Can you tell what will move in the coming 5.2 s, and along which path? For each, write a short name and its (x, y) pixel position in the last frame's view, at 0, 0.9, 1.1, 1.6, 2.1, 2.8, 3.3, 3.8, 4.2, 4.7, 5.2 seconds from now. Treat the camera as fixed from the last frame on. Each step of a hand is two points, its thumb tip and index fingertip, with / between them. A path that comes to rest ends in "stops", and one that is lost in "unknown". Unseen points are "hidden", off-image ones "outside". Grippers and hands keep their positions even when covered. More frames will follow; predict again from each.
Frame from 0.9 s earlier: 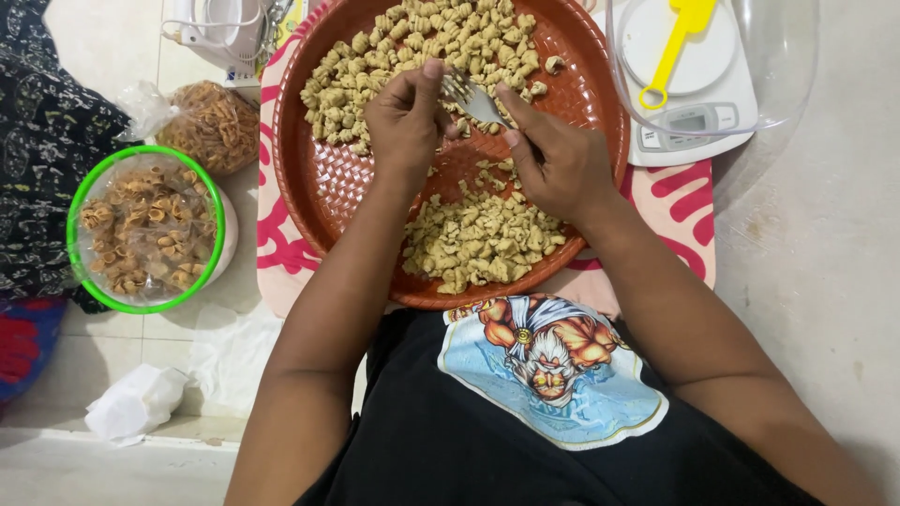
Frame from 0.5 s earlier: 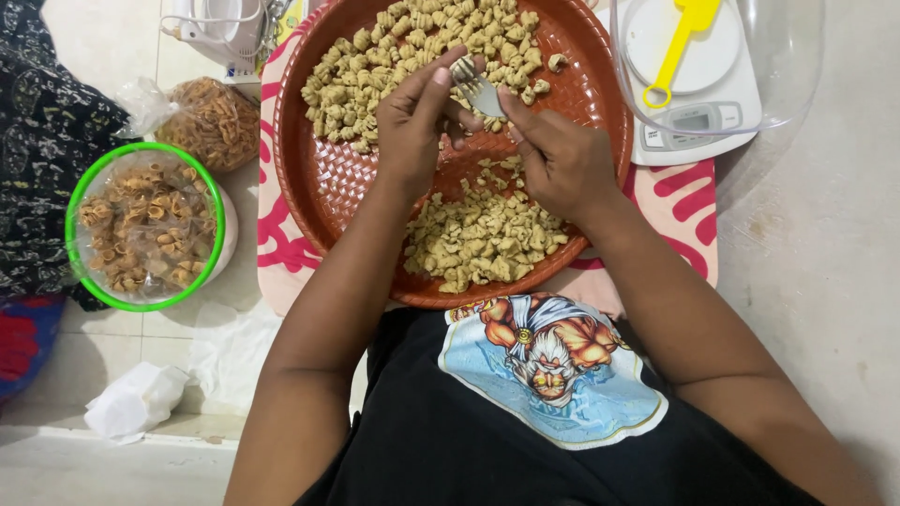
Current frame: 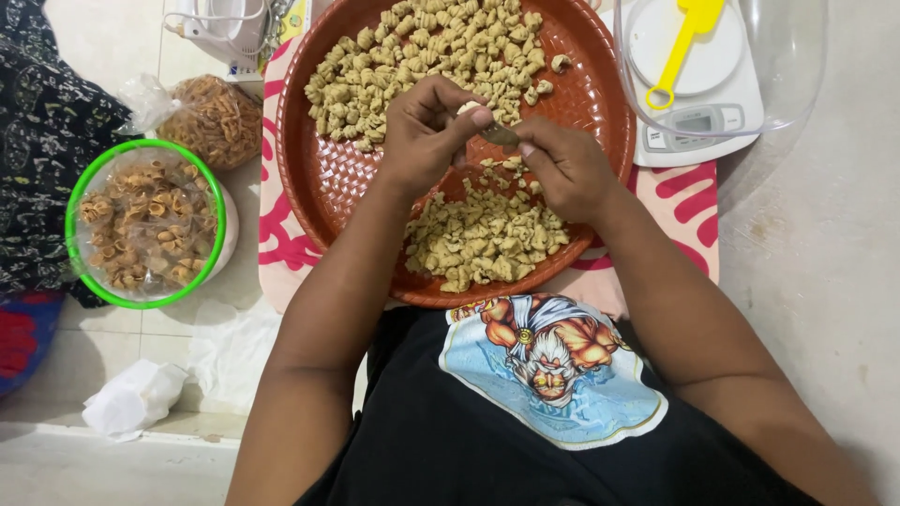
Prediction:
metal fork: (499, 135) (546, 89) (552, 86) (557, 84) (591, 96) (601, 96) (582, 105) (576, 99) (551, 106) (555, 122) (557, 141)
pale dough lump: hidden (525, 162) (525, 162) (523, 163) (532, 112) (530, 124) (528, 113) (527, 118) (528, 125) (528, 109) (544, 123)
left hand: (484, 114)/(474, 113) (514, 165)/(507, 161) (496, 157)/(498, 147) (518, 165)/(512, 152) (515, 125)/(523, 107) (511, 122)/(521, 124) (515, 124)/(517, 115) (510, 116)/(520, 111) (516, 121)/(519, 123) (526, 127)/(522, 109) (528, 132)/(530, 121)
right hand: (529, 153)/(512, 147) (566, 118)/(550, 115) (570, 117)/(553, 113) (571, 114)/(551, 112) (539, 129)/(547, 92) (544, 128)/(549, 105) (534, 131)/(536, 107) (531, 132)/(538, 99) (536, 122)/(538, 116) (542, 124)/(535, 92) (533, 140)/(544, 106)

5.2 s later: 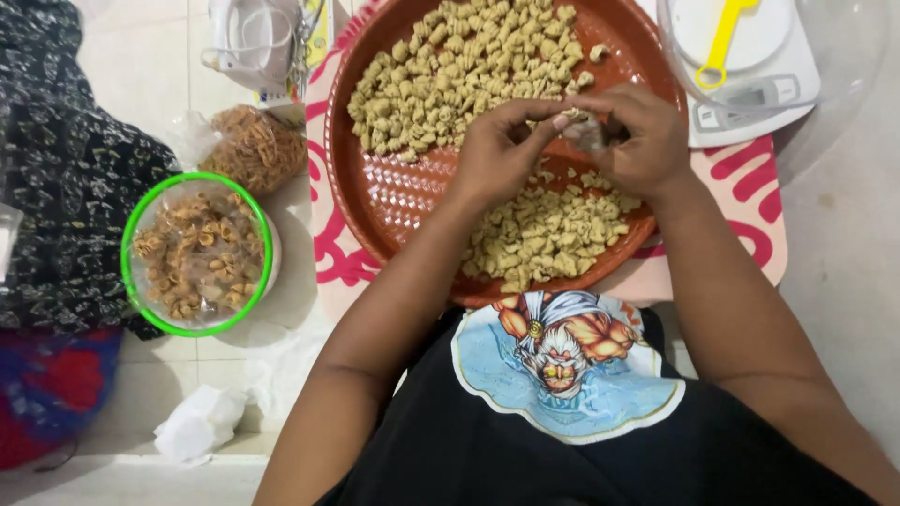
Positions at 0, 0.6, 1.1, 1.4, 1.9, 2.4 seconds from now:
metal fork: (588, 135) (600, 121) (607, 131) (616, 125) (618, 135) (609, 152)
left hand: (557, 127)/(559, 116) (562, 141)/(563, 124) (564, 128)/(563, 97) stops
right hand: (563, 134)/(574, 100) (581, 126)/(583, 121) (581, 126)/(588, 105) (582, 117)/(584, 108) (576, 113)/(590, 109) (563, 132)/(572, 97)

